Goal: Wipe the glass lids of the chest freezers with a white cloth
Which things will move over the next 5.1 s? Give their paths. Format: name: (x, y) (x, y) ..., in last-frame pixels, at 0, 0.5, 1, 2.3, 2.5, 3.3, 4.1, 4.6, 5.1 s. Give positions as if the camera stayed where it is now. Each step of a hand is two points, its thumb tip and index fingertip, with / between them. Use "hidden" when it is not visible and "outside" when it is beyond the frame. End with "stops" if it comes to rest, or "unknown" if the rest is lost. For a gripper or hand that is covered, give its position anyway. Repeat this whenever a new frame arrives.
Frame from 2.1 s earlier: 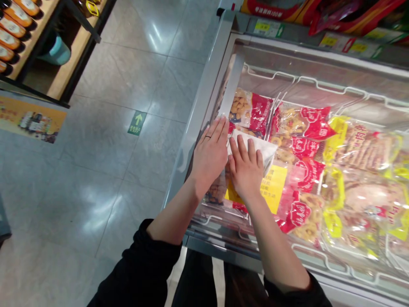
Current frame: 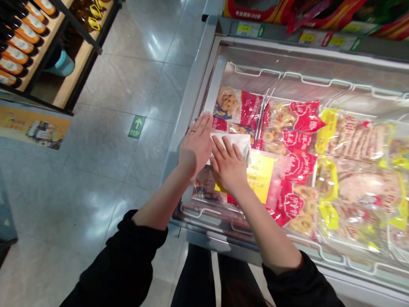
white cloth: (230, 151) (230, 155) (239, 161) (261, 162) (276, 161) (283, 173) (295, 166) (309, 174) (320, 180)
left hand: (206, 137)/(214, 116) (205, 164)/(211, 141) (206, 164)/(212, 141) (237, 164)/(238, 146) (239, 165)/(237, 147) (239, 167)/(245, 145) (252, 171)/(253, 151) (274, 167)/(273, 146) (271, 167)/(274, 146)
right hand: (212, 158)/(208, 140) (213, 162)/(209, 145) (224, 167)/(219, 148) (243, 167)/(239, 149) (258, 166)/(257, 147) (263, 179)/(260, 160) (276, 171)/(276, 150) (289, 178)/(284, 160) (295, 181)/(294, 161)

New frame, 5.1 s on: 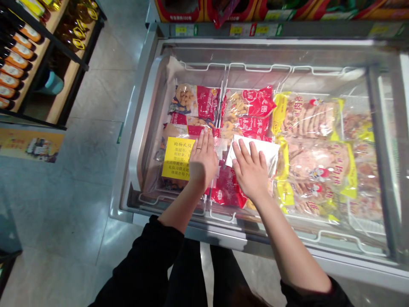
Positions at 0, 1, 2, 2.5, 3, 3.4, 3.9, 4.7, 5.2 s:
white cloth: (253, 156) (266, 155) (269, 149) (273, 159) (287, 174) (298, 165) (292, 159) (315, 174) (322, 166)
left hand: (212, 150)/(212, 130) (210, 150)/(211, 131) (214, 154)/(219, 134) (239, 157)/(246, 138) (243, 158)/(248, 138) (241, 158)/(248, 136) (240, 157)/(246, 136) (254, 159)/(260, 136) (256, 159)/(260, 137)
right hand: (234, 160)/(233, 142) (248, 160)/(248, 141) (253, 155)/(251, 137) (254, 162)/(255, 144) (266, 175)/(268, 157) (276, 166)/(279, 147) (271, 163)/(269, 145) (288, 176)/(290, 156) (298, 170)/(296, 150)

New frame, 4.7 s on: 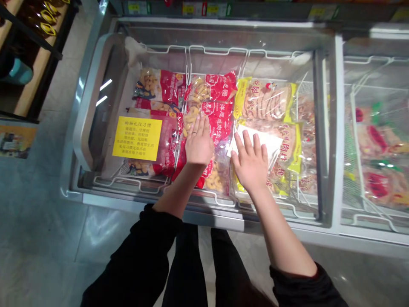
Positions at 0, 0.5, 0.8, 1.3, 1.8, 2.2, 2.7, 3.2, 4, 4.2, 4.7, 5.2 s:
white cloth: (254, 148) (260, 141) (252, 152) (263, 158) (280, 146) (274, 138) (275, 144) (292, 159) (291, 131) (312, 138) (312, 138) (307, 138)
left hand: (203, 137)/(208, 115) (204, 137)/(208, 115) (206, 137)/(209, 114) (209, 140)/(216, 118) (216, 143)/(226, 124) (216, 142)/(226, 125) (226, 142)/(237, 124) (252, 147)/(259, 128) (250, 146)/(254, 128) stops
right hand: (232, 151)/(235, 134) (241, 145)/(241, 128) (232, 158)/(231, 139) (244, 162)/(246, 141) (257, 150)/(260, 130) (254, 144)/(251, 126) (256, 151)/(252, 133) (271, 165)/(268, 146) (274, 137)/(268, 120) (293, 143)/(291, 125) (294, 141)/(291, 124) (291, 142)/(287, 124)

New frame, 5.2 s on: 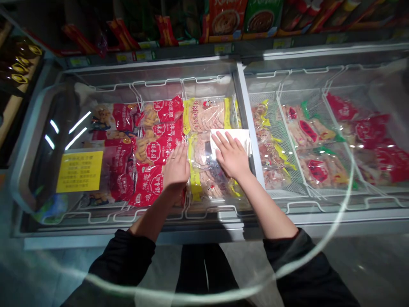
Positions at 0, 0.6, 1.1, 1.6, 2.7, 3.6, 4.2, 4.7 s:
white cloth: (230, 145) (246, 142) (235, 144) (246, 153) (233, 179) (235, 172) (234, 172) (225, 174)
left hand: (185, 160)/(188, 143) (186, 161)/(189, 143) (187, 161)/(189, 143) (211, 161)/(213, 144) (244, 185)/(244, 167) (246, 179)/(248, 162) (243, 177)/(247, 159) (236, 178)/(237, 160)
right hand: (218, 150)/(214, 136) (233, 149)/(229, 134) (224, 151)/(220, 137) (233, 161)/(229, 144) (262, 193)/(265, 173) (264, 195)/(262, 175) (261, 198)/(258, 175) (255, 201)/(248, 180)

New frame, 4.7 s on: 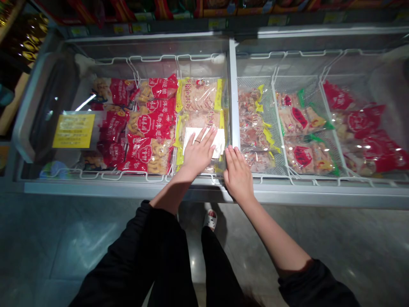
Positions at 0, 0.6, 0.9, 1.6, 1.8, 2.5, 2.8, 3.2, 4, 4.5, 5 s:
white cloth: (204, 143) (193, 146) (181, 150) (182, 150) (176, 140) (160, 143) (167, 142) (159, 151) (154, 143) (143, 150) (136, 155)
left hand: (213, 147)/(217, 132) (201, 149)/(204, 134) (191, 153)/(192, 135) (191, 153)/(192, 136) (183, 143)/(186, 127) (169, 144)/(171, 128) (176, 146)/(179, 130) (168, 153)/(170, 137) (160, 146)/(165, 130) (151, 153)/(154, 136) (143, 158)/(147, 141)
right hand: (229, 169)/(224, 148) (228, 168)/(225, 148) (216, 165)/(214, 146) (204, 164)/(204, 148) (205, 164)/(204, 147) (199, 166)/(198, 150) (186, 157)/(188, 142) (182, 157)/(184, 140) (184, 158)/(183, 140) (160, 159)/(160, 141) (157, 162)/(154, 143)

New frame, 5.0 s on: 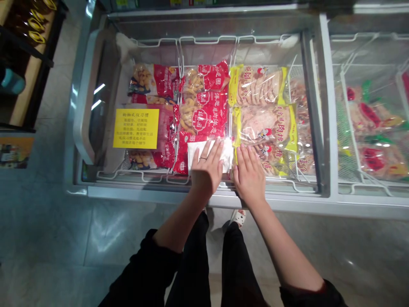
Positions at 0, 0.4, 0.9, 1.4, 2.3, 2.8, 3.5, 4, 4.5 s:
white cloth: (210, 157) (195, 153) (191, 149) (180, 151) (171, 161) (149, 163) (131, 154) (124, 157) (116, 150)
left hand: (219, 161)/(222, 142) (206, 156)/(209, 136) (201, 152)/(202, 134) (191, 153)/(191, 135) (182, 162)/(184, 145) (158, 166)/(160, 148) (141, 157)/(141, 138) (135, 158)/(134, 141) (124, 151)/(122, 133)
right hand: (235, 165)/(237, 145) (236, 166)/(237, 146) (224, 165)/(225, 145) (216, 165)/(219, 144) (192, 162)/(194, 139) (175, 160)/(174, 139) (152, 158)/(144, 136) (150, 156)/(142, 134) (146, 151)/(140, 128)

